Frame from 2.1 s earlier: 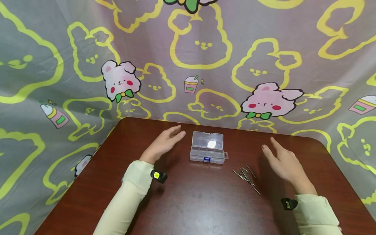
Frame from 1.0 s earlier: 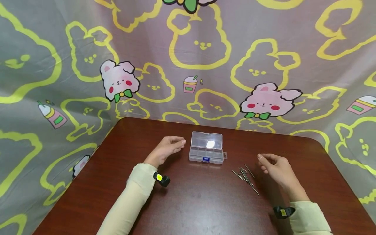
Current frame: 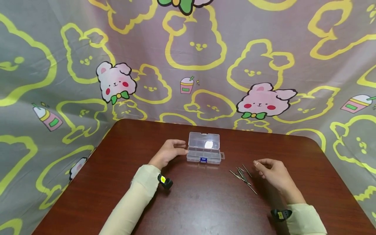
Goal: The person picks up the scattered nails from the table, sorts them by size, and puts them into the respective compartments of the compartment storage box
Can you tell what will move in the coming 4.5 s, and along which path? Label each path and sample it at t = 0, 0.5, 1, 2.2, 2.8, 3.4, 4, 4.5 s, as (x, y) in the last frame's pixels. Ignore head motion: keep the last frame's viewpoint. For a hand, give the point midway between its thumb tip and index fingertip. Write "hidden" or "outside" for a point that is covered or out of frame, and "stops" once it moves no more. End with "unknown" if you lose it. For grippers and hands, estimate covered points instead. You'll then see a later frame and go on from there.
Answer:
silver metal nail: (247, 170) (247, 170) (247, 170) (247, 170) (247, 171) (247, 171) (249, 168) (246, 163)
right hand: (254, 163) (254, 165) (255, 166) (251, 170) (250, 177) (252, 178) (255, 178) (251, 169)

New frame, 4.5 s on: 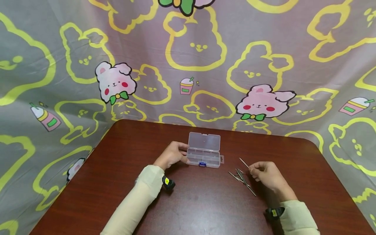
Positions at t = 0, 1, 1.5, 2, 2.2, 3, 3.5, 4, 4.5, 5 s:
silver metal nail: (245, 164) (237, 160) (231, 158) (220, 156) (217, 155) (212, 153) (209, 152) (207, 151) (204, 152) (204, 153)
right hand: (250, 171) (243, 165) (237, 162) (226, 160) (224, 159) (218, 156) (215, 155) stops

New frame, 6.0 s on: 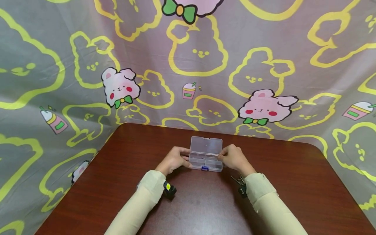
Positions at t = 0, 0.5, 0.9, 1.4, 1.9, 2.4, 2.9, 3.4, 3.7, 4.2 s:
right hand: (218, 159) (226, 163) (231, 166) (236, 172) (241, 177) (247, 184) (248, 192) (250, 192) (252, 188) (255, 182)

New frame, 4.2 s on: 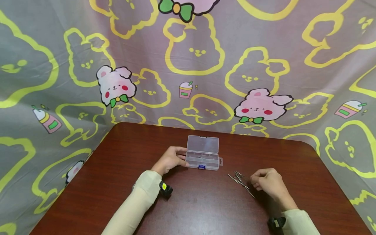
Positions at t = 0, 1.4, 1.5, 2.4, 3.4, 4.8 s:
silver metal nail: (245, 178) (233, 167) (232, 167) (219, 164) (211, 163) (210, 165)
right hand: (251, 180) (240, 169) (239, 168) (225, 165) (216, 164) (217, 162)

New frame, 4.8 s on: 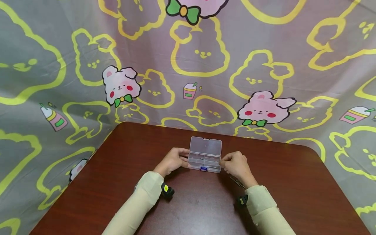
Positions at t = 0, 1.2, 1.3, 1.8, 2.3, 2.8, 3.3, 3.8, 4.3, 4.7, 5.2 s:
silver metal nail: hidden hidden hidden hidden (241, 180) (241, 180) (241, 180) (242, 178) (239, 169) (236, 167) (233, 165)
right hand: (220, 164) (238, 173) (238, 173) (244, 179) (245, 185) (244, 189) (246, 189) (248, 186) (245, 175) (244, 172) (240, 170)

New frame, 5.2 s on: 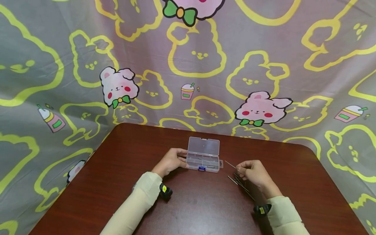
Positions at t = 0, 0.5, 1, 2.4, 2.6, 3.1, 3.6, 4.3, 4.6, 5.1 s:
silver metal nail: (231, 164) (228, 163) (226, 163) (215, 159) (214, 158) (211, 156) (208, 156) (205, 156) stops
right hand: (238, 170) (234, 167) (232, 167) (222, 163) (220, 162) (217, 161) (214, 161) (213, 160) (213, 159) (216, 160)

